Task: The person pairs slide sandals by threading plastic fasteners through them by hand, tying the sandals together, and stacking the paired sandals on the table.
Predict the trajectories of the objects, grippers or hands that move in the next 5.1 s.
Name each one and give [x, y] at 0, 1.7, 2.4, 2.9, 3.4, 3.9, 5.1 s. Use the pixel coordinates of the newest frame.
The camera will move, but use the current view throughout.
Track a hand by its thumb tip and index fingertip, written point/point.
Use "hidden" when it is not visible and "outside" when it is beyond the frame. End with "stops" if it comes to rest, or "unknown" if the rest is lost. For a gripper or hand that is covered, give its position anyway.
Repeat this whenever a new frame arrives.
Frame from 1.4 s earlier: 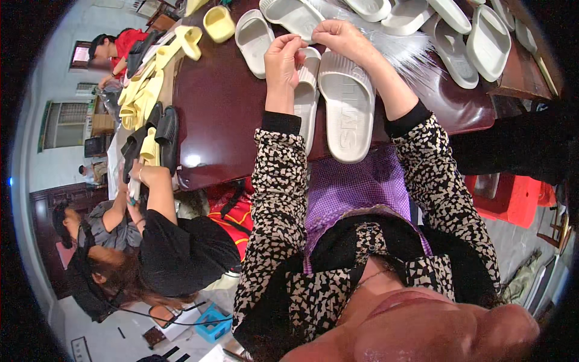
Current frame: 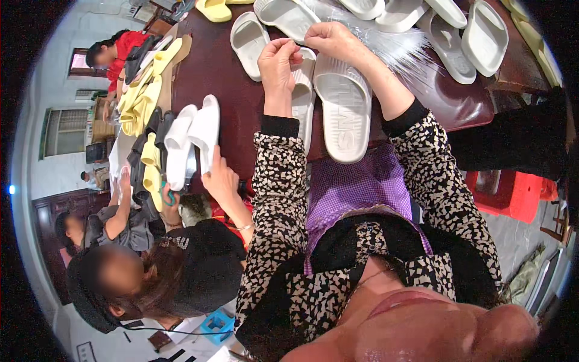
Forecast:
pair of light grey slide sandals: [326, 101] [337, 97] [329, 100] [337, 104] [427, 12] [491, 12] [491, 12]
left hand: [292, 41]/[288, 40] [290, 42]/[289, 41] [262, 66]/[266, 62] [267, 63]/[272, 61] [267, 60]/[272, 60] [270, 60]/[274, 59] [346, 42]/[346, 31]
right hand: [306, 42]/[306, 42] [302, 40]/[299, 38] [318, 102]/[313, 89] [322, 90]/[328, 85] outside [397, 56]/[398, 40] [395, 64]/[398, 62]

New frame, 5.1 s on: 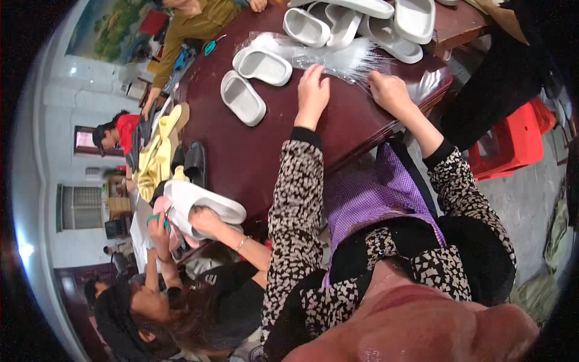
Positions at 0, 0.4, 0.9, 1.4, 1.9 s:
thin clear plastic fastener: [361, 77] [375, 88] [438, 104] [496, 100] [412, 116]
left hand: [324, 77]/[321, 67] [330, 83]/[325, 76] [326, 87]/[322, 81] [326, 86]/[322, 81] [391, 115]/[392, 102]
right hand: [372, 82]/[374, 79] [395, 93]/[395, 90] [461, 112]/[461, 110] [500, 129]/[499, 126] [432, 124]/[430, 122]

